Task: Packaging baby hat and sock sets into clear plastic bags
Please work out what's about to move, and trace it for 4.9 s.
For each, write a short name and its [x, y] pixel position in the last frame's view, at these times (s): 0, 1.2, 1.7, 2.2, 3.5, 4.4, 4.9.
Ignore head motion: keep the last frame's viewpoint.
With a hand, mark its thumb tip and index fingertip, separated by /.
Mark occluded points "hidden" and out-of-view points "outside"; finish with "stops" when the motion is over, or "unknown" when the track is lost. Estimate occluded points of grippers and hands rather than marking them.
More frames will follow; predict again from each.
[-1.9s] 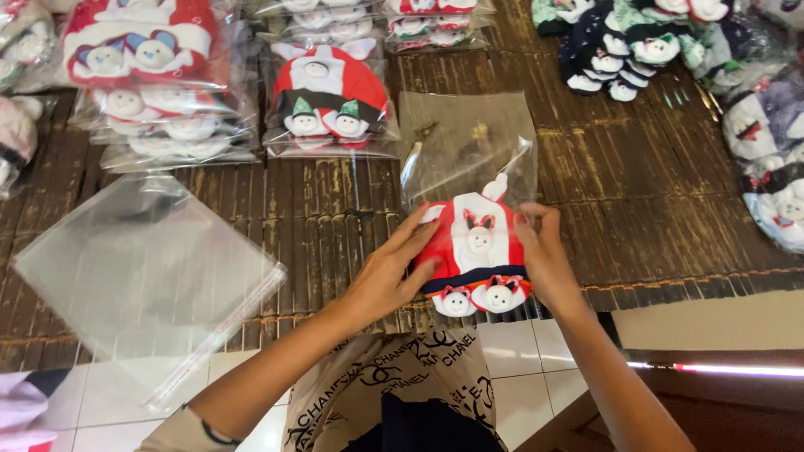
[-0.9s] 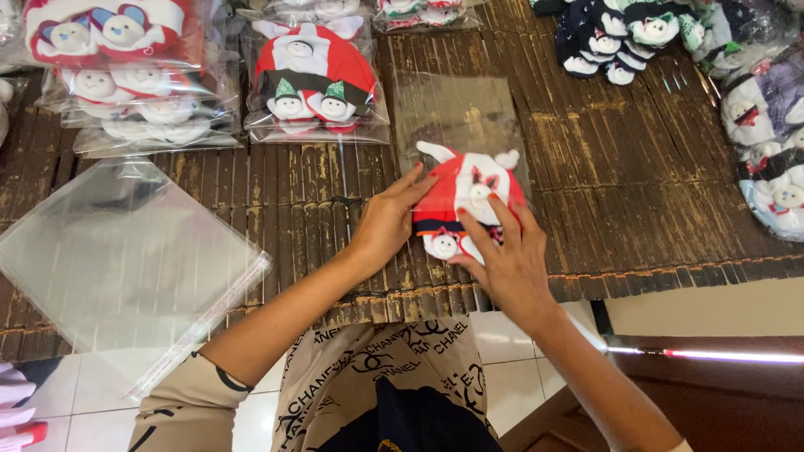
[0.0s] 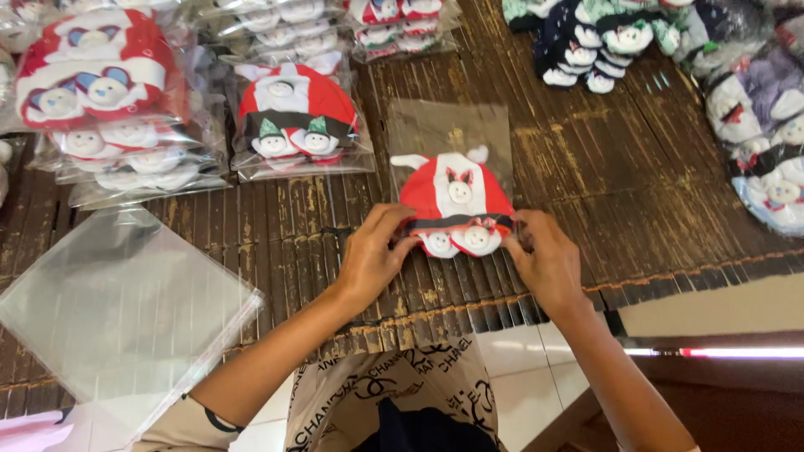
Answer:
red and white baby hat and sock set with red bows: [456, 203] [451, 176] [452, 171] [447, 164] [442, 155] [447, 147] [445, 161]
clear plastic bag: [451, 169] [445, 163] [446, 158] [442, 154] [441, 152] [444, 155] [446, 170]
left hand: [420, 238]/[417, 213] [436, 243]/[429, 188] [422, 205]/[430, 184] [417, 205]/[428, 185] [422, 202]/[425, 196] [402, 182]/[395, 178] [390, 194]/[388, 197]
right hand: [503, 238]/[512, 217] [490, 227]/[512, 217] [455, 233]/[449, 209] [447, 212]/[444, 198] [489, 197]/[492, 199] [507, 172]/[506, 171] [516, 190]/[507, 197]

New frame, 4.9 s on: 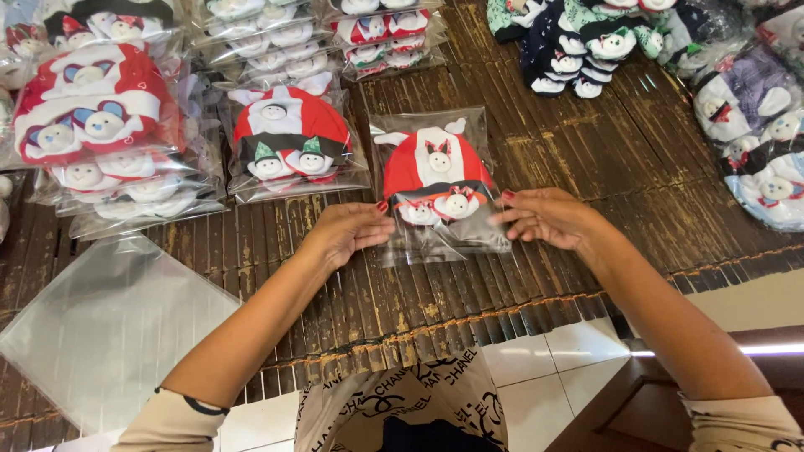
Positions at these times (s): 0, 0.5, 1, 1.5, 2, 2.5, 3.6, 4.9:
red and white baby hat and sock set with red bows: [436, 173] [450, 168] [461, 154] [454, 207] [456, 217] [462, 185] [448, 118] outside
clear plastic bag: [437, 182] [451, 186] [463, 167] [453, 203] [454, 213] [459, 182] [448, 117] outside
left hand: [382, 210]/[381, 212] [385, 191]/[383, 185] [398, 169]/[396, 162] [386, 263]/[382, 258] [396, 248]/[391, 253] [418, 208]/[401, 194] [420, 165]/[409, 155] [455, 48]/[434, 45]
right hand: [508, 199]/[500, 205] [533, 169]/[523, 169] [543, 152]/[534, 152] [523, 242]/[519, 241] [521, 241]/[521, 249] [520, 211]/[527, 193] [484, 28]/[476, 5] [568, 46]/[519, 68]

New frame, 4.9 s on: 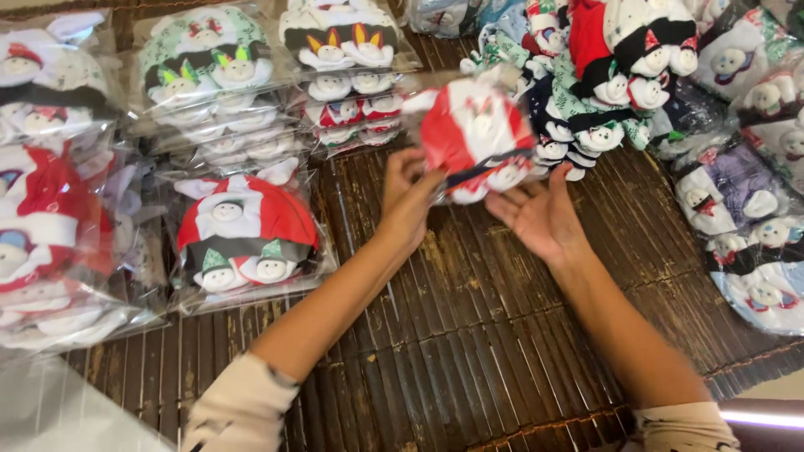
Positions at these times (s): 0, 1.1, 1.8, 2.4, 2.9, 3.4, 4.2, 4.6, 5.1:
red and white baby hat and sock set with red bows: [477, 138] [461, 101] [472, 123] stops
clear plastic bag: [475, 136] [459, 100] [472, 119] stops
bagged red hat set with green-hatted snowman socks: [246, 232] [246, 232] [246, 232] [255, 247] [490, 167] [506, 101] [474, 249] [484, 250] [554, 69]
bagged red hat set with blue bear faces: hidden hidden hidden hidden [491, 246] [486, 271] [479, 305] stops
left hand: [449, 165]/[423, 150] [229, 342]/[234, 292] [207, 404]/[184, 344] [225, 427]/[224, 375] [255, 414]/[264, 385] [384, 155]/[452, 181] [428, 261]/[411, 257] [442, 253]/[431, 255] [436, 143]/[427, 125]
right hand: [571, 161]/[513, 166] [477, 111]/[483, 106] [326, 246]/[349, 258] [279, 253]/[307, 241] [537, 183]/[534, 174] [545, 125]/[555, 119] [529, 260]/[549, 246] [532, 259]/[531, 264] [598, 71]/[614, 70]

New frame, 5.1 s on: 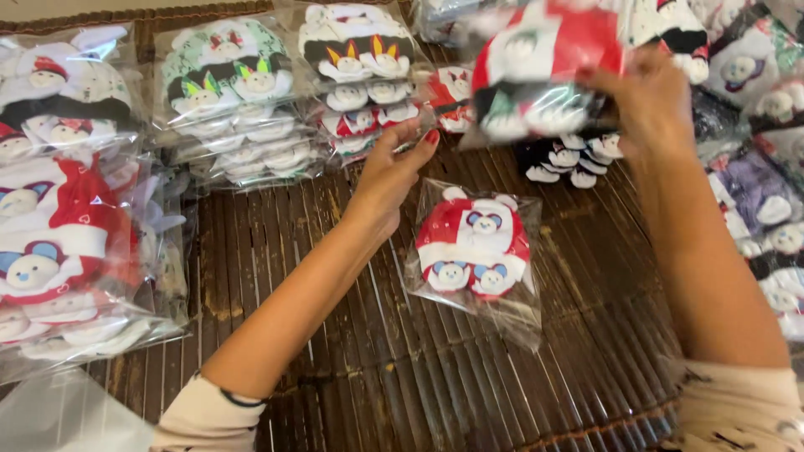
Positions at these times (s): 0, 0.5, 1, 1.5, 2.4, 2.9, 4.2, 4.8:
bagged red hat set with green-hatted snowman socks: [546, 69] [476, 93] [468, 112] stops
bagged red hat set with blue bear faces: [474, 249] [474, 249] [480, 252] [480, 258] [471, 292] [471, 291] [455, 287] [480, 270]
left hand: [431, 142]/[424, 126] [393, 236]/[393, 229] [409, 257]/[403, 252] [438, 247]/[431, 246] [447, 341]/[412, 307] [412, 334]/[418, 293] [408, 312]/[378, 297] [450, 270]/[438, 268]
right hand: [590, 71]/[605, 69] [505, 86]/[520, 81] [517, 124]/[537, 132] [537, 274]/[539, 269] [550, 298]/[543, 251] [551, 332]/[542, 294] [505, 315]/[513, 308] [527, 299]/[531, 291]

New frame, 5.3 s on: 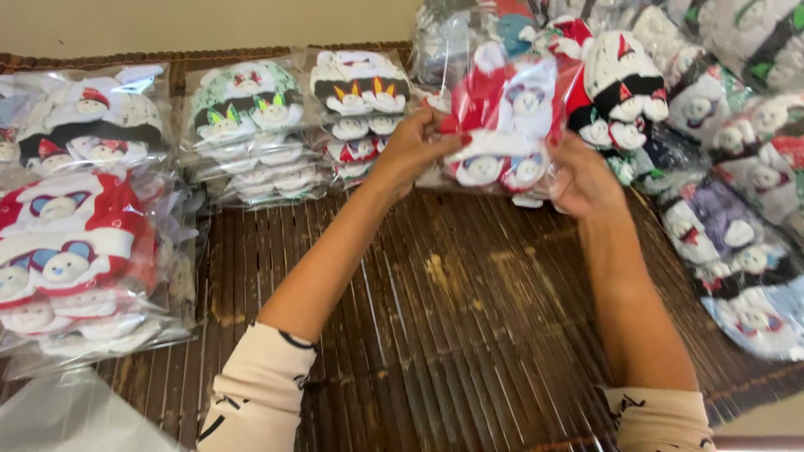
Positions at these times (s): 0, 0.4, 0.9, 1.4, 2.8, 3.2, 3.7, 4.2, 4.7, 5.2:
bagged red hat set with blue bear faces: [505, 119] [464, 82] [455, 105] [452, 113] stops
white baby hat with black brim: [623, 69] [623, 69] [623, 69] [611, 61] [337, 305] [328, 331] [338, 326] stops
white baby sock with snowman face: [655, 108] [655, 108] [655, 108] hidden [354, 363] [399, 378] [400, 412] stops
white baby sock with snowman face: [626, 107] [626, 107] [626, 107] hidden [324, 382] [293, 403] [295, 406] outside outside outside
left hand: [466, 145]/[457, 126] [425, 99]/[421, 50] [373, 148]/[366, 93] [372, 234]/[384, 194] [302, 396]/[316, 367] [265, 411]/[278, 376] [279, 400]/[279, 393] [270, 376]/[267, 367] [295, 345]/[289, 337] [266, 356]/[260, 339]
right hand: [551, 140]/[545, 128] [503, 84]/[500, 71] [494, 105]/[491, 89] [577, 89]/[607, 59] [372, 364]/[366, 358] [436, 376]/[431, 373] [308, 422]/[305, 404] outside [348, 326]/[358, 318] [352, 324]/[360, 319]

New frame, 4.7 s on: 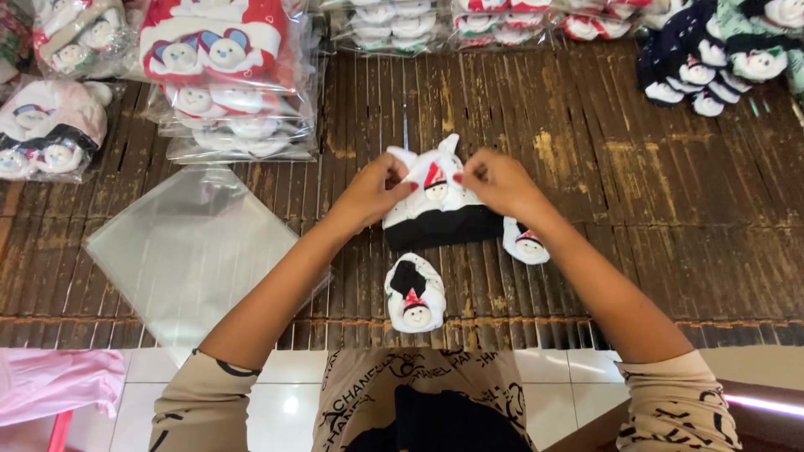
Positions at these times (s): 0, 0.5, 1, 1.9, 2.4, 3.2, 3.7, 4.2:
white baby sock with snowman face: [415, 294] [415, 294] [415, 294] [416, 281] [421, 230] [412, 233] stops
left hand: [411, 186]/[405, 181] [398, 175]/[401, 154] [391, 190]/[379, 151] [404, 227]/[403, 220] [411, 209]/[407, 212] [387, 225]/[394, 214] [391, 223]/[394, 213] [389, 227]/[398, 226]
right hand: [460, 181]/[468, 180] [483, 161]/[488, 163] [453, 166]/[455, 153] [428, 310]/[410, 290] [423, 249]/[418, 242] [442, 228]/[421, 222] [420, 240]/[416, 219] [423, 231]/[420, 230]

